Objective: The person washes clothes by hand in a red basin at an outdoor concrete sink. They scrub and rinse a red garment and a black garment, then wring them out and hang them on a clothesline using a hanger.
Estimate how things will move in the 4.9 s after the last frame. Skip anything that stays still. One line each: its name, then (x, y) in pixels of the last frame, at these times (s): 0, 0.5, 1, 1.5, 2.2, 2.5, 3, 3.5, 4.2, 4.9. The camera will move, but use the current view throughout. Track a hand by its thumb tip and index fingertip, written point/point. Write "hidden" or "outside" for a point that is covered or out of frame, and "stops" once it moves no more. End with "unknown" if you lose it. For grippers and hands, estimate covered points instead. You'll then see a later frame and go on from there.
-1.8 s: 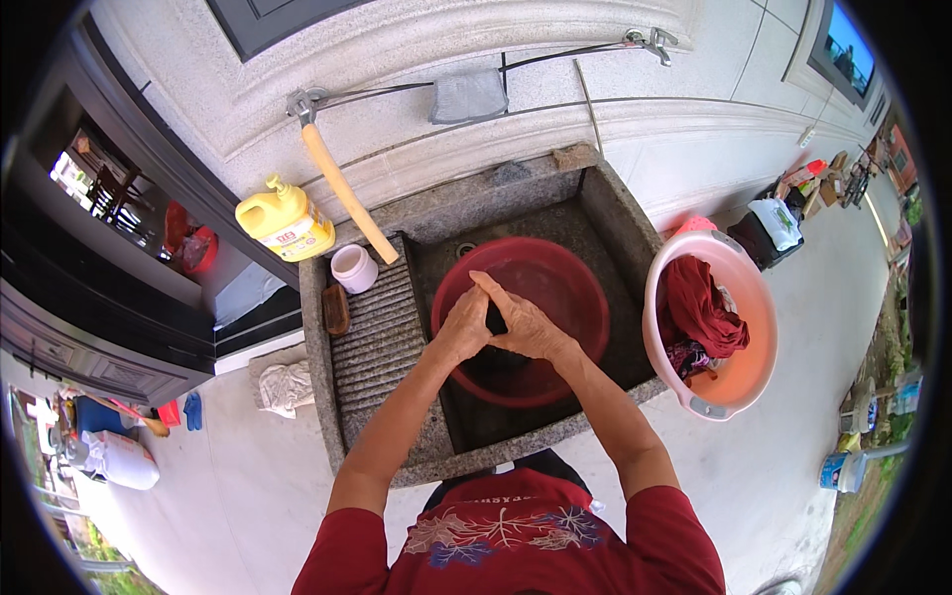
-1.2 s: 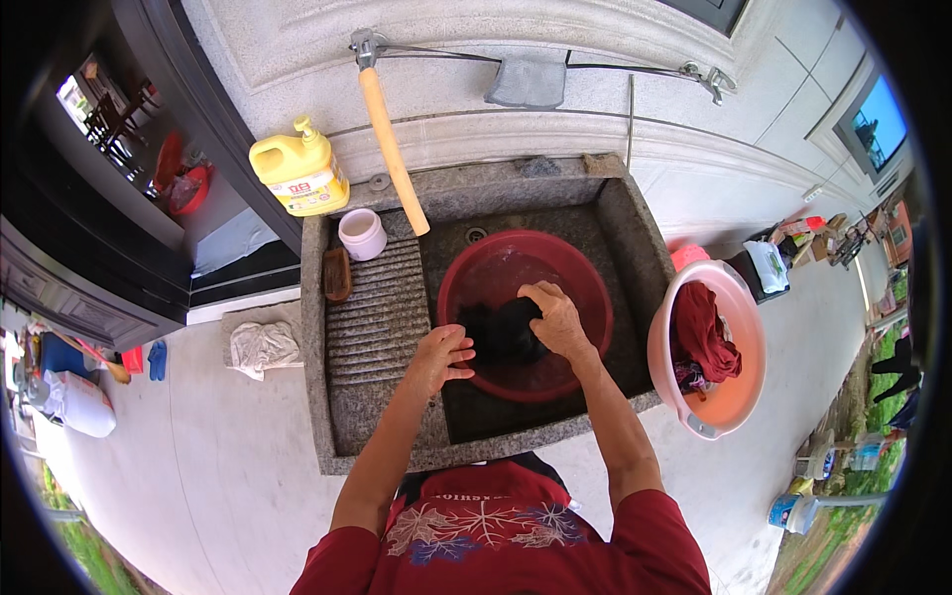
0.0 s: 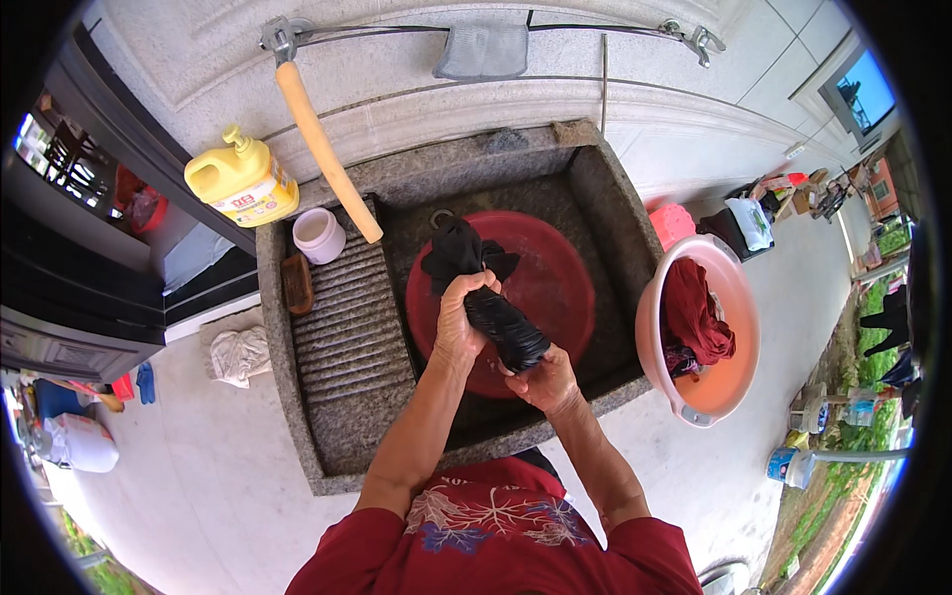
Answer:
black garment: (488, 305) (488, 305) (499, 304) (488, 284) (506, 298) (491, 307) (471, 328) (484, 323) (474, 337) (478, 325)
left hand: (482, 275)/(486, 266) (470, 256)/(475, 272) (493, 282)/(495, 287) (515, 300)/(510, 285) (491, 260)/(495, 270) (479, 305)/(503, 320) (484, 326)/(479, 324) (447, 332)/(459, 368) (494, 347)/(479, 304) (463, 355)/(450, 312)
right hand: (544, 342)/(509, 339) (509, 371)/(543, 303) (561, 261)/(560, 292) (531, 270)/(528, 289) (528, 299)/(495, 291) (536, 260)/(506, 249) (481, 274)/(512, 230) (576, 267)/(530, 240) (511, 278)/(500, 259) (486, 302)/(485, 283)

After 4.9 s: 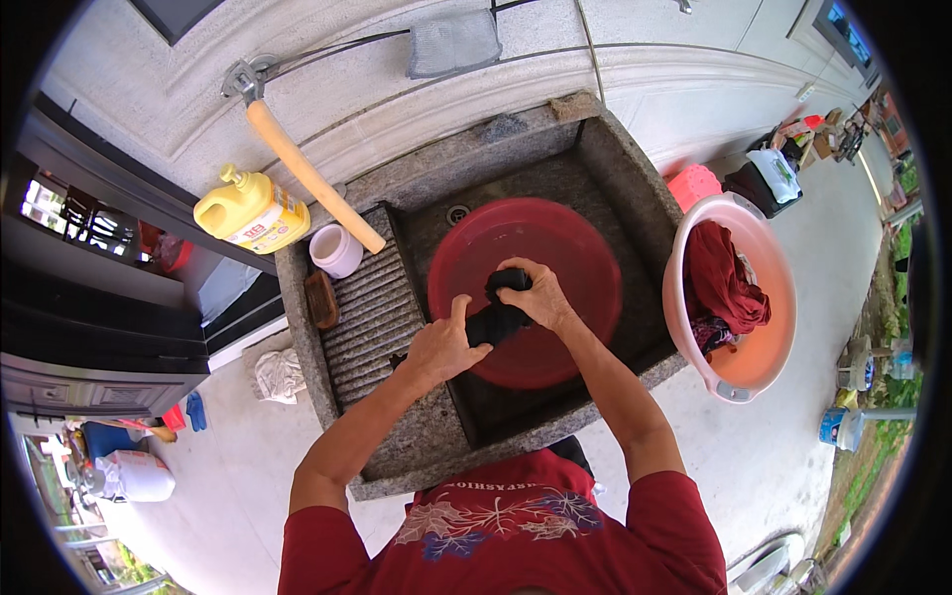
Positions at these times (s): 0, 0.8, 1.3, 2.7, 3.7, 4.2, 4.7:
black garment: (495, 318) (410, 377) (395, 413) (543, 365) (510, 291) (529, 347) (741, 311)
left hand: (484, 350)/(466, 309) (373, 350)/(390, 388) (416, 401)/(452, 407) (545, 411)/(563, 396) (511, 322)/(498, 292) (461, 273)/(490, 268) (770, 253)/(748, 253)
right hand: (500, 294)/(497, 275) (427, 378)/(407, 365) (388, 422)/(375, 414) (500, 297)/(497, 278) (531, 286)/(525, 279) (569, 401)/(591, 319) (743, 375)/(776, 360)

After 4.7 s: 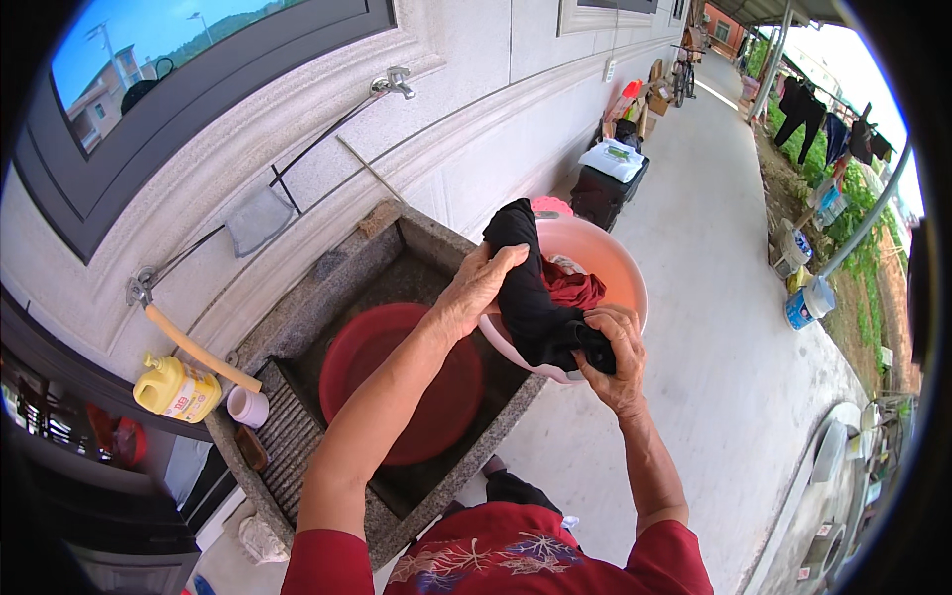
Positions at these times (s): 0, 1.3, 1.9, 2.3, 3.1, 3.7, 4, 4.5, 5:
wooden scrub brush: (251, 448) (247, 448) (249, 441) (272, 447) (312, 529) outside outside outside (423, 566)
small white plastic jar: (248, 406) (248, 406) (254, 404) (286, 416) (367, 477) (436, 573) (405, 550) hidden hidden
left hand: (518, 247)/(521, 257) (287, 460)/(265, 454) (281, 445)/(271, 450) (304, 462)/(272, 453) (330, 536)/(300, 529) outside outside outside (434, 570)/(427, 559)
right hand: (575, 352)/(588, 322) (352, 418)/(348, 410) (263, 398)/(274, 398) (308, 410)/(311, 408) (397, 459)/(392, 454) (455, 554)/(453, 549) (417, 542)/(421, 538) (390, 502)/(386, 504) (491, 546)/(492, 545)

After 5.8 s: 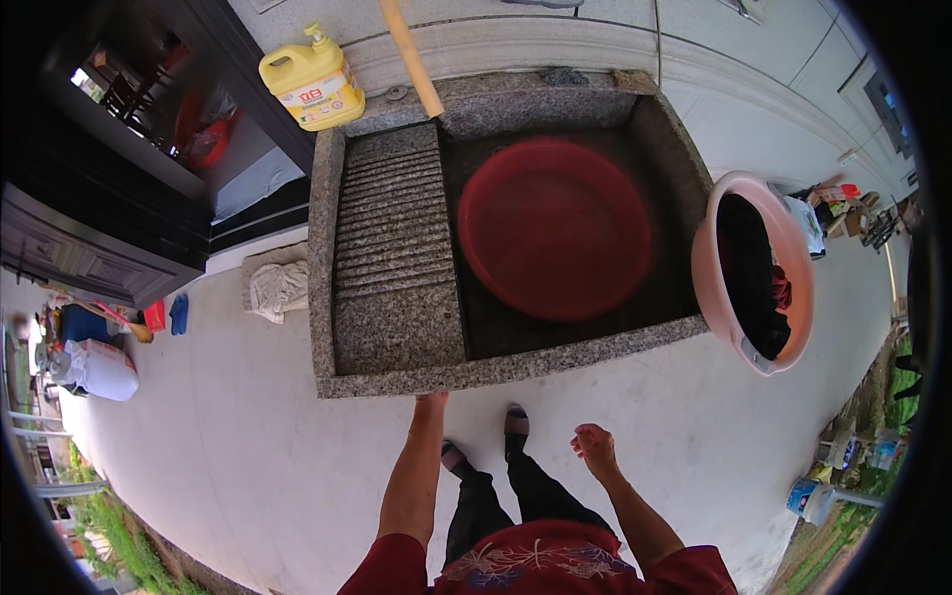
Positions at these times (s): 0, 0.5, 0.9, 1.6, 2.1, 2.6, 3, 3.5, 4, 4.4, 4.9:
pink plastic laundry basin: (753, 272) (753, 272) (753, 272) (752, 283) (752, 279) (815, 310) (853, 367) (880, 378) (894, 388) (901, 378) hidden
left hand: (433, 363)/(436, 360) (493, 414)/(493, 406) (604, 319)/(586, 273) (696, 236)/(686, 229) (744, 236)/(732, 227) (804, 267)/(795, 263) (844, 314)/(838, 312) (880, 336)/(878, 331) (893, 351)/(892, 347) (902, 346)/(900, 344) (910, 354)/(909, 352)
right hand: (587, 437)/(583, 438) (597, 421)/(594, 416) (738, 412)/(727, 411) (798, 306)/(800, 306) (778, 307)/(778, 310) (832, 345)/(829, 348) (858, 405)/(854, 409) (873, 420)/(870, 424) (890, 424)/(887, 427) (897, 410)/(894, 413) unknown

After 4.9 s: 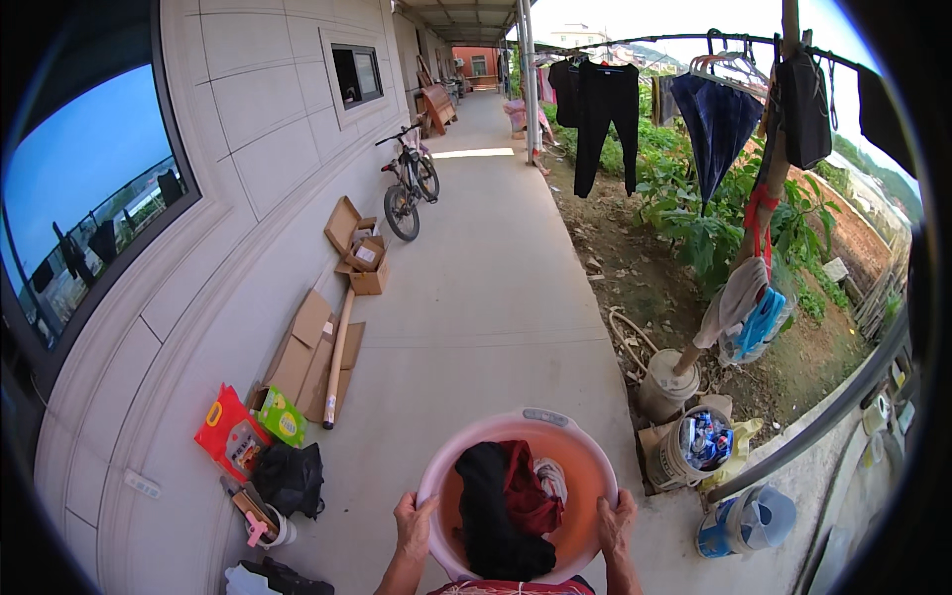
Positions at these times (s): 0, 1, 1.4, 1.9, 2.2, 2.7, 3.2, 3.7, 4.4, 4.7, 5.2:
pink plastic laundry basin: (518, 500) (543, 266) (546, 224) (535, 186) (531, 167) (513, 152) (506, 142) (494, 134) (504, 131) (507, 127) (500, 124)
left hand: (436, 498)/(430, 500) (499, 263)/(496, 266) (509, 224)/(507, 227) (507, 183)/(505, 186) (505, 167)/(504, 169) (490, 150)/(489, 152) (487, 140)/(486, 141) (477, 134)/(476, 135) (489, 128)/(488, 129) stops
right hand: (605, 496)/(609, 493) (589, 258)/(590, 260) (583, 215)/(584, 218) (565, 182)/(568, 184) (556, 162)/(558, 164) (535, 150)/(537, 152) (527, 141)/(528, 142) (511, 133)/(512, 135) (518, 134)/(518, 138) (519, 130)/(519, 133) (513, 125)/(513, 127)

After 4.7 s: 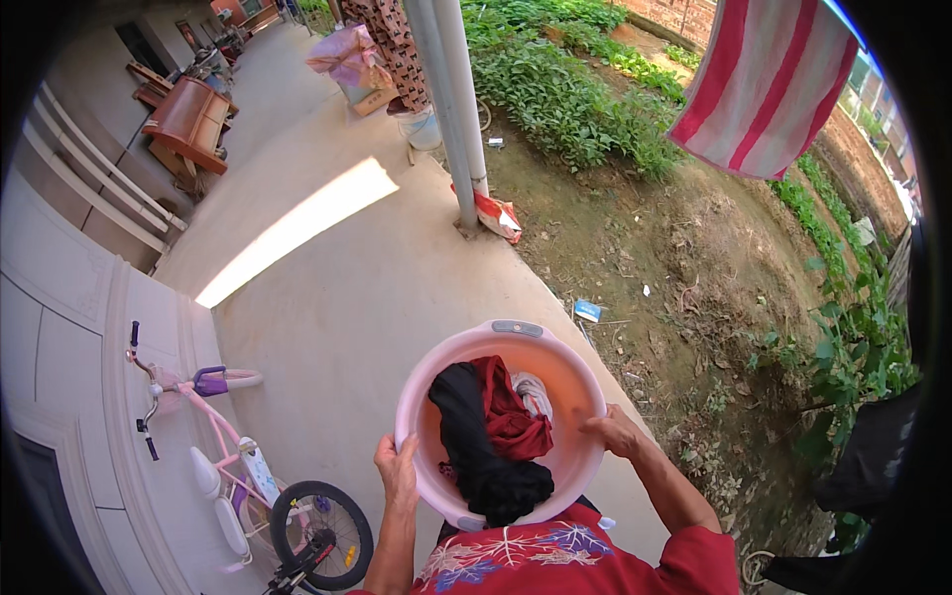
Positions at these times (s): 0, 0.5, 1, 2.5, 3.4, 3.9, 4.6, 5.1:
black garment: (478, 449) (478, 449) (478, 449) (478, 449) (516, 322) (521, 272) (515, 100) (501, 113)
pink plastic laundry basin: (501, 424) (422, 354) (450, 322) (522, 352) (529, 334) stops
left hand: (413, 435)/(410, 439) (341, 366)/(340, 368) (356, 318)/(353, 313) (464, 333)/(464, 333) (483, 315)/(485, 293) (523, 267)/(537, 235) (481, 32)/(513, 41) (473, 84)/(485, 86)
right hand: (584, 426)/(578, 420) (500, 346)/(492, 337) (504, 329)/(502, 327) (531, 382)/(542, 386) (522, 328)/(526, 325) (540, 248)/(543, 232) (572, 205)/(581, 173) (609, 154)/(596, 127)

